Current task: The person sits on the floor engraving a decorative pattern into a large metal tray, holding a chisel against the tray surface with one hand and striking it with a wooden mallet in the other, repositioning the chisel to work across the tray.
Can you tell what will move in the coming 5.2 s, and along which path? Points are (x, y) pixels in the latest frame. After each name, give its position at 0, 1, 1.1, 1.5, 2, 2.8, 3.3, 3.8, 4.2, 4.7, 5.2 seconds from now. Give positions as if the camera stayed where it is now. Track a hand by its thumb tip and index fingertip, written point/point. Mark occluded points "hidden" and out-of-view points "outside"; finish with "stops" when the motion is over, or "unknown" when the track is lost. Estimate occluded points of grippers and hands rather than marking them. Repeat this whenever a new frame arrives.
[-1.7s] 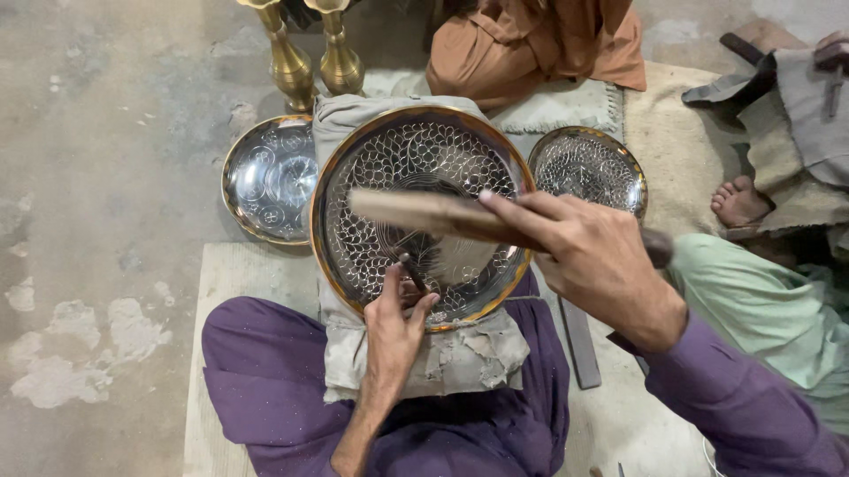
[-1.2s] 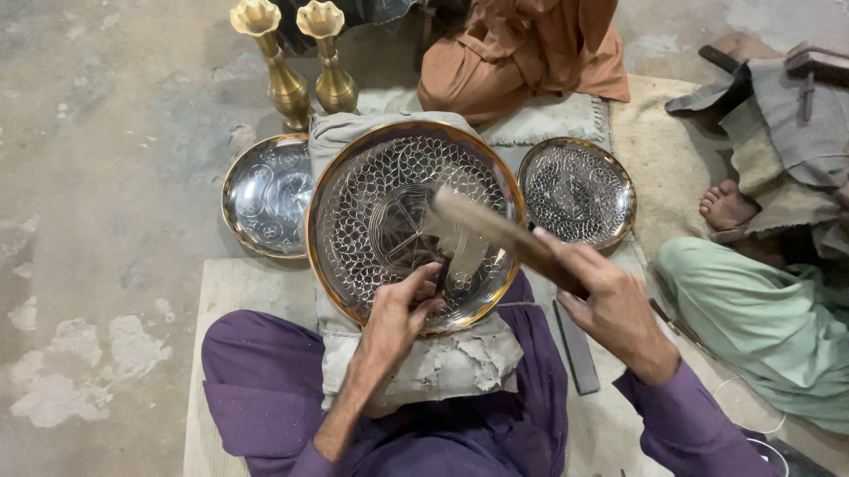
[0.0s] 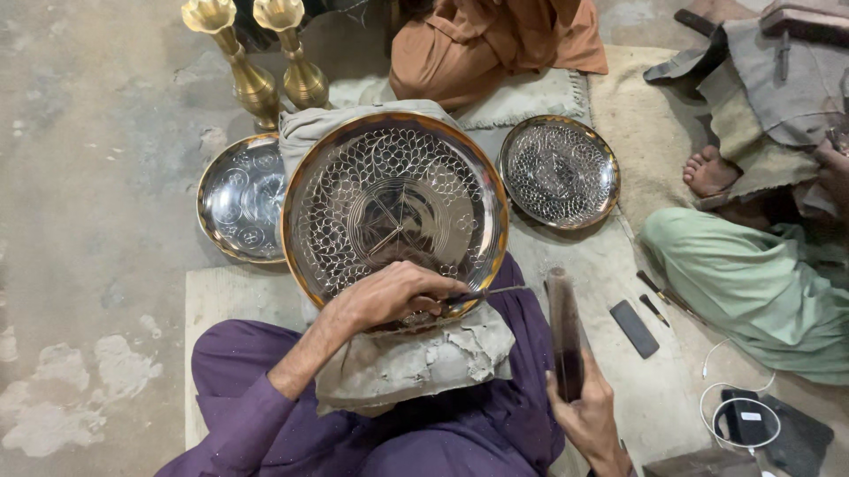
wooden mallet stick: (566, 347) (584, 344) (531, 337) (584, 378) (557, 331) (578, 303) (524, 275) (452, 229) (432, 222) (485, 238) (552, 289)
small metal chisel: (462, 298) (461, 297) (460, 298) (447, 279) (464, 304) (449, 283) (424, 271) (399, 274) (401, 272) (438, 270) (450, 291)
left hand: (442, 313)/(469, 286) (439, 313)/(467, 284) (434, 314)/(465, 288) (435, 302)/(454, 264) (439, 312)/(474, 290) (434, 302)/(455, 268) (423, 288)/(426, 250) (417, 288)/(393, 260) (417, 289)/(400, 263) (430, 296)/(432, 262) (423, 316)/(462, 273)
right hand: (550, 373)/(570, 339) (543, 365)/(567, 339) (544, 389)/(549, 345) (513, 374)/(522, 369) (526, 359)/(542, 355) (536, 340)/(552, 326) (541, 322)/(553, 284) (521, 256)/(485, 204) (494, 232)/(450, 189) (548, 269)/(516, 214) (551, 322)/(570, 274)

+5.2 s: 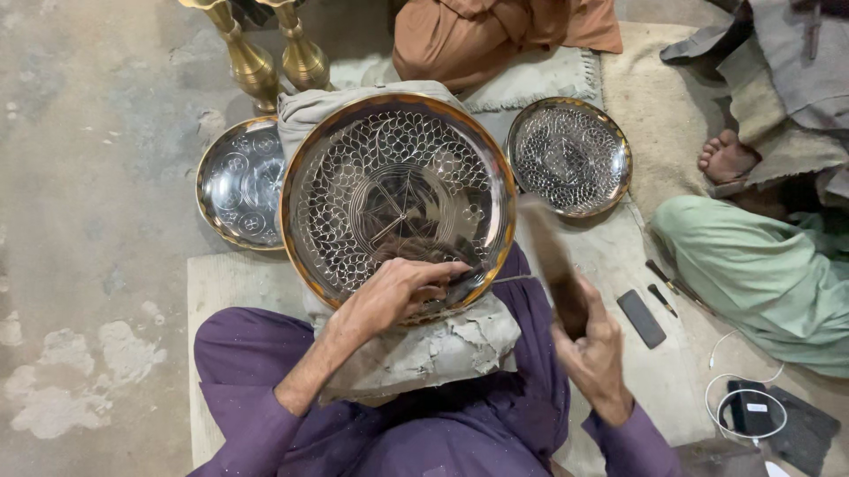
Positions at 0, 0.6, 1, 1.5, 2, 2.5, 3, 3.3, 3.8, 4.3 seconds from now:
wooden mallet stick: (558, 278) (540, 331) (556, 326) (569, 352) (561, 332) (553, 245) (544, 252) (586, 272) (560, 342) (602, 338)
small metal chisel: (454, 280) (464, 289) (465, 287) (472, 299) (445, 261) (442, 262) (450, 267) (456, 275) (469, 301) (429, 245)
left hand: (427, 305)/(467, 262) (442, 304)/(473, 276) (452, 301)/(481, 272) (449, 301)/(484, 282) (441, 288)/(446, 245) (440, 290)/(441, 245) (441, 288)/(455, 249) (447, 298)/(465, 258) (447, 311)/(483, 288) (427, 269)/(432, 234)
right hand: (557, 312)/(577, 263) (554, 376)/(563, 338) (548, 373)/(570, 335) (549, 379)/(574, 351) (558, 373)/(576, 336) (570, 288)/(576, 231) (583, 296)/(572, 233) (570, 318)/(591, 264) (560, 373)/(579, 338) (562, 367)/(601, 340)

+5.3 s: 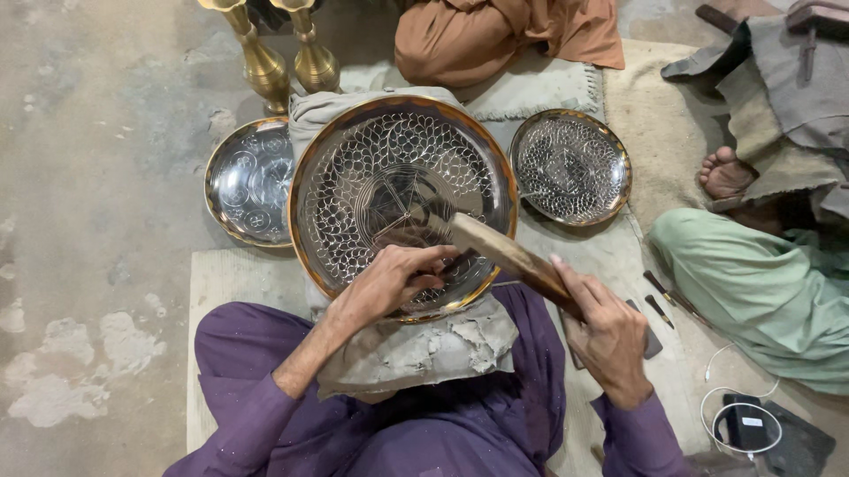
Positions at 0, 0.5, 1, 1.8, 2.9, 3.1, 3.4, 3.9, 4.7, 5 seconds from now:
wooden mallet stick: (528, 269) (536, 295) (590, 301) (554, 265) (478, 196) (484, 216) (479, 211) (485, 204) (490, 217) (503, 233)
small metal chisel: (448, 264) (455, 269) (462, 278) (451, 261) (409, 253) (411, 253) (416, 250) (417, 243) (432, 242) (452, 256)
left hand: (440, 287)/(457, 247) (444, 285)/(467, 251) (447, 289)/(478, 263) (438, 280)/(455, 242) (425, 267)/(404, 236) (426, 267)/(402, 237) (426, 268)/(408, 235) (428, 261)/(415, 231) (434, 260)/(433, 227) (441, 270)/(454, 230)
right hand: (565, 307)/(558, 261) (566, 346)/(566, 290) (550, 333)/(576, 312) (547, 309)/(559, 269) (537, 228)/(513, 174) (525, 214)/(472, 188) (515, 214)/(471, 181) (540, 204)/(496, 173) (550, 226)/(515, 196) (558, 247)/(542, 220)

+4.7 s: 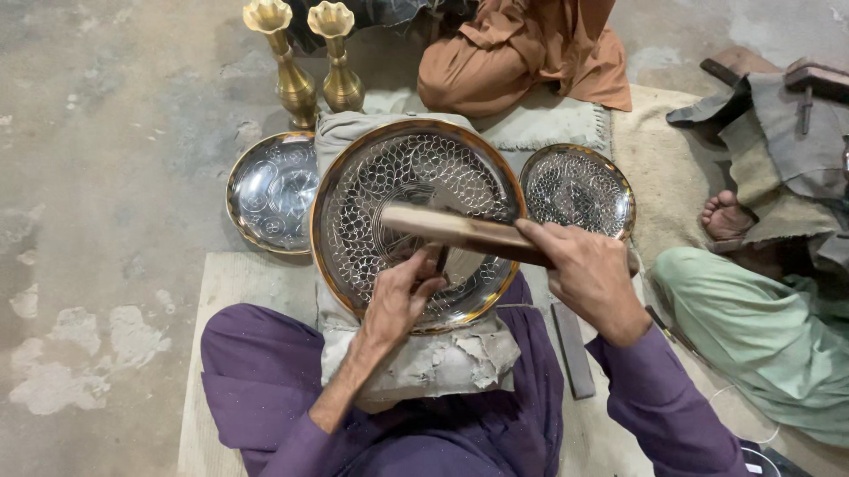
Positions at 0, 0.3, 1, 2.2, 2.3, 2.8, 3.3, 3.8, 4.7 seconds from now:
wooden mallet stick: (497, 240) (509, 257) (543, 279) (513, 270) (561, 261) (508, 233) (499, 219) (476, 227) (511, 214)
small metal chisel: (439, 261) (457, 275) (464, 277) (454, 278) (458, 275) (446, 260) (426, 254) (423, 254) (449, 261)
left hand: (440, 279)/(441, 247) (446, 288)/(461, 251) (450, 295)/(477, 262) (447, 287)/(469, 259) (443, 288)/(461, 256) (437, 284)/(442, 246) (430, 274)/(423, 242) (430, 272)/(421, 241) (442, 280)/(449, 244)
right hand: (555, 253)/(522, 221) (561, 274)/(548, 247) (545, 332)/(562, 290) (542, 316)/(543, 274) (539, 300)/(562, 264) (549, 281)/(543, 230) (536, 273)/(533, 214) (534, 239)/(487, 198) (534, 276)/(537, 223)

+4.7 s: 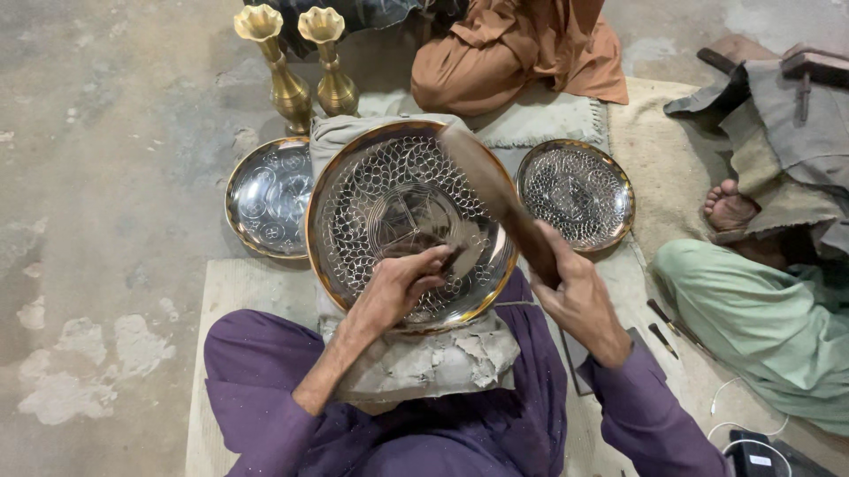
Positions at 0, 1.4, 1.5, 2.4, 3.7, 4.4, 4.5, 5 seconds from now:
wooden mallet stick: (508, 212) (545, 293) (531, 278) (492, 237) (540, 223) (546, 262) (530, 261) (514, 216)
small metal chisel: (448, 261) (460, 278) (456, 272) (444, 256) (448, 251) (461, 269) (459, 268) (451, 251)
left hand: (441, 280)/(447, 244) (444, 288)/(472, 263) (441, 286)/(464, 252) (435, 281)/(441, 246) (436, 270)/(444, 234) (446, 278)/(470, 253) (445, 277)/(468, 251) (437, 272)/(446, 236)
right hand: (533, 273)/(534, 220) (535, 326)/(550, 310) (536, 317)/(552, 293) (556, 276)/(520, 224) (555, 271)/(567, 238) (547, 297)/(561, 272) (547, 303)/(547, 275) (539, 274)/(536, 223)

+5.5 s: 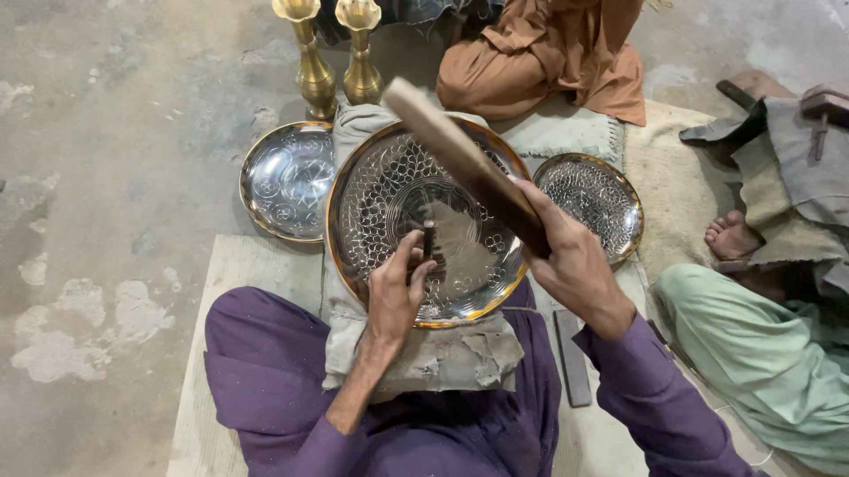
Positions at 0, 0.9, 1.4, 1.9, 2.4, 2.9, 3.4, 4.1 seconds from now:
wooden mallet stick: (480, 179) (443, 217) (450, 218) (467, 180) (477, 216) (503, 223) (509, 243) (538, 245)
small metal chisel: (428, 242) (409, 253) (408, 252) (424, 244) (431, 244) (445, 247) (449, 253) (467, 259)
left hand: (428, 263)/(423, 230) (426, 264)/(400, 239) (425, 264)/(390, 233) (426, 264)/(418, 232) (432, 263)/(428, 231) (437, 271)/(445, 238) (444, 274)/(451, 239) (451, 275)/(475, 245)
right hand: (524, 234)/(517, 168) (509, 221)/(466, 183) (510, 221)/(456, 186) (529, 237)/(513, 181) (546, 228)/(524, 196) (551, 241)/(547, 220) (567, 270)/(550, 239) (543, 295)/(557, 264)

